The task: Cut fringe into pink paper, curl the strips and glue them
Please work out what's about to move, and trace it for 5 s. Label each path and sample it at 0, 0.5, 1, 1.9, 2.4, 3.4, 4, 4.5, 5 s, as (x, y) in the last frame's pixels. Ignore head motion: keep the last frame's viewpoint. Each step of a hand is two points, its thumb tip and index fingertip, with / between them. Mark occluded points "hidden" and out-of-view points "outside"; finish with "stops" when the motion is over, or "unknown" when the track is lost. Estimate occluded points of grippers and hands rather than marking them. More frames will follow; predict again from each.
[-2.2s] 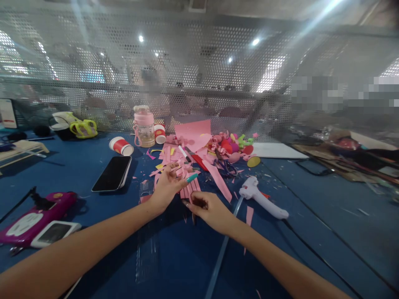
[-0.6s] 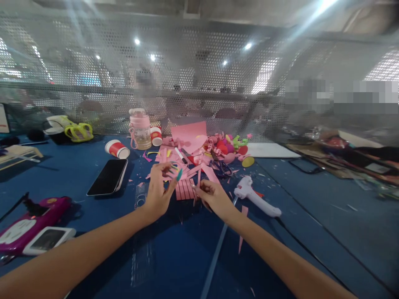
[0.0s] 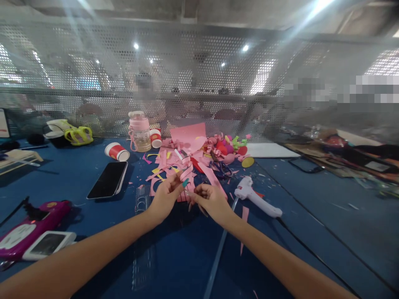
narrow pink paper strip: (191, 184) (194, 181) (192, 175) (193, 177) (211, 176) (199, 181) (195, 174) (209, 175) (190, 173)
left hand: (188, 184)/(186, 171) (187, 186)/(187, 169) (190, 188)/(185, 168) (189, 184)/(186, 178) (192, 188)/(187, 177) (186, 181)/(182, 174) (187, 183)/(181, 168) (190, 187)/(185, 170) (183, 180)/(175, 169)
right hand: (188, 191)/(194, 198) (185, 196)/(188, 200) (183, 199)/(189, 201) (189, 190)/(188, 186) (199, 180)/(197, 176) (199, 181)/(206, 186) (214, 172)/(209, 169) (207, 176)/(207, 178) (219, 167)/(220, 172)

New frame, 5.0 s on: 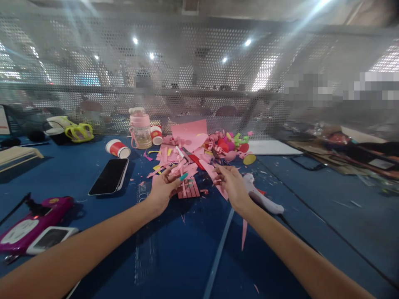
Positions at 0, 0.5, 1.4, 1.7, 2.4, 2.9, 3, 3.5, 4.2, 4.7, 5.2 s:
narrow pink paper strip: (191, 169) (188, 172) (191, 176) (190, 173) (183, 169) (178, 169) (178, 169) (189, 174) (193, 174) (196, 172) (196, 176)
left hand: (184, 177)/(177, 166) (184, 180)/(177, 167) (193, 188)/(193, 186) (189, 180)/(188, 181) (175, 169)/(174, 173) (167, 167)/(165, 169) (172, 170)/(163, 162) (179, 187)/(176, 190) (193, 192)/(189, 199) (187, 188)/(189, 171) (194, 186)/(190, 172)
right hand: (222, 163)/(222, 169) (228, 161)/(222, 168) (227, 163)/(219, 171) (204, 183)/(208, 177) (209, 172)/(207, 188) (243, 160)/(224, 193) (238, 161)/(221, 193) (220, 165)/(212, 192) (193, 182)/(190, 181) (198, 179)/(199, 176) (189, 190)/(189, 190)

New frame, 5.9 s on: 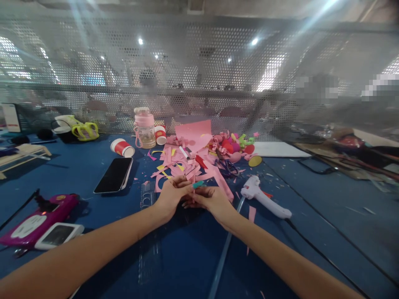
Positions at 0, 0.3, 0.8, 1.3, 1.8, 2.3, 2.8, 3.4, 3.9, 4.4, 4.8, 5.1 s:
narrow pink paper strip: (203, 177) (201, 173) (205, 175) (209, 177) (212, 174) (197, 172) (212, 174) (214, 175) (205, 184) (209, 187) (204, 172) (202, 179)
left hand: (197, 186)/(187, 182) (193, 182)/(182, 178) (194, 182)/(185, 179) (197, 186)/(189, 183) (193, 183)/(185, 181) (189, 178)/(180, 177) (194, 184)/(187, 181) (192, 180)/(189, 178) (193, 182)/(189, 176) (193, 183)/(187, 176) (192, 182)/(188, 174) (189, 176)/(185, 170)
right hand: (190, 195)/(185, 193) (198, 185)/(195, 183) (207, 176)/(205, 174) (205, 180)/(204, 176) (220, 169)/(221, 166) (214, 175)/(208, 172) (207, 179)/(203, 172) (236, 172)/(197, 180) (207, 177)/(193, 173) (197, 192)/(201, 178) (191, 195)/(195, 195) (189, 196)/(189, 195)

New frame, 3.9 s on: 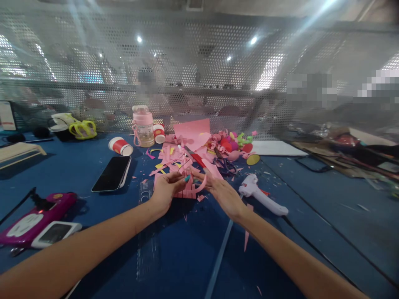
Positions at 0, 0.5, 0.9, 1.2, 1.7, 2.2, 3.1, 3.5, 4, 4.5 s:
narrow pink paper strip: (203, 182) (207, 184) (202, 170) (201, 177) (201, 181) (201, 176) (201, 177) (203, 176) (215, 178) (181, 217)
left hand: (191, 180)/(188, 175) (192, 181)/(186, 174) (191, 179)/(186, 172) (187, 174)/(183, 168) (188, 176)/(186, 176) (186, 175)/(187, 179) (186, 175)/(186, 179) (189, 178)/(176, 166) (199, 197)/(193, 168) (197, 202)/(202, 193)
right hand: (206, 175)/(191, 171) (195, 189)/(199, 176) (190, 193)/(194, 193) (188, 194)/(187, 193) (187, 197)/(191, 202) (189, 196)/(192, 201) (189, 197)/(195, 201) (191, 191)/(198, 195) (201, 197)/(198, 197) (199, 192)/(200, 194)

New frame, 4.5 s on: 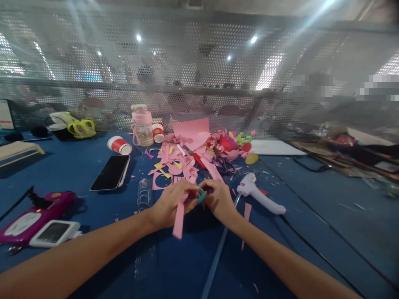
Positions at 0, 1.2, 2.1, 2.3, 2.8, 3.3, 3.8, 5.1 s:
narrow pink paper strip: (180, 216) (179, 194) (171, 201) (171, 200) (173, 203) (172, 203) (177, 200) (189, 186)
left hand: (196, 200)/(200, 191) (188, 178)/(179, 165) (193, 181)/(183, 172) (194, 182)/(186, 174) (196, 182)/(190, 172) (195, 180)/(189, 171) (190, 177)/(188, 169) (188, 180)/(183, 190)
right hand: (197, 191)/(199, 193) (192, 190)/(192, 191) (187, 198)/(184, 199) (186, 200)/(183, 202) (185, 201)/(184, 201) (185, 193)/(187, 201) (187, 191)/(189, 196) (192, 188)/(193, 192)

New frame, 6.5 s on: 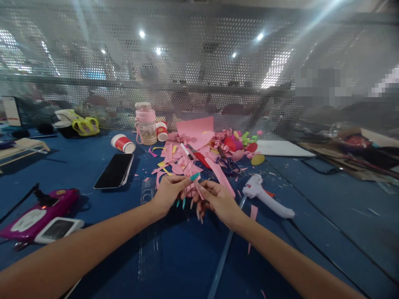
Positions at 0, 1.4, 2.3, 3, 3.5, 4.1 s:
left hand: (194, 177)/(191, 188) (192, 174)/(192, 174) (196, 178)/(193, 174) (181, 166)/(185, 168) (192, 175)/(188, 166) (189, 171)/(190, 173)

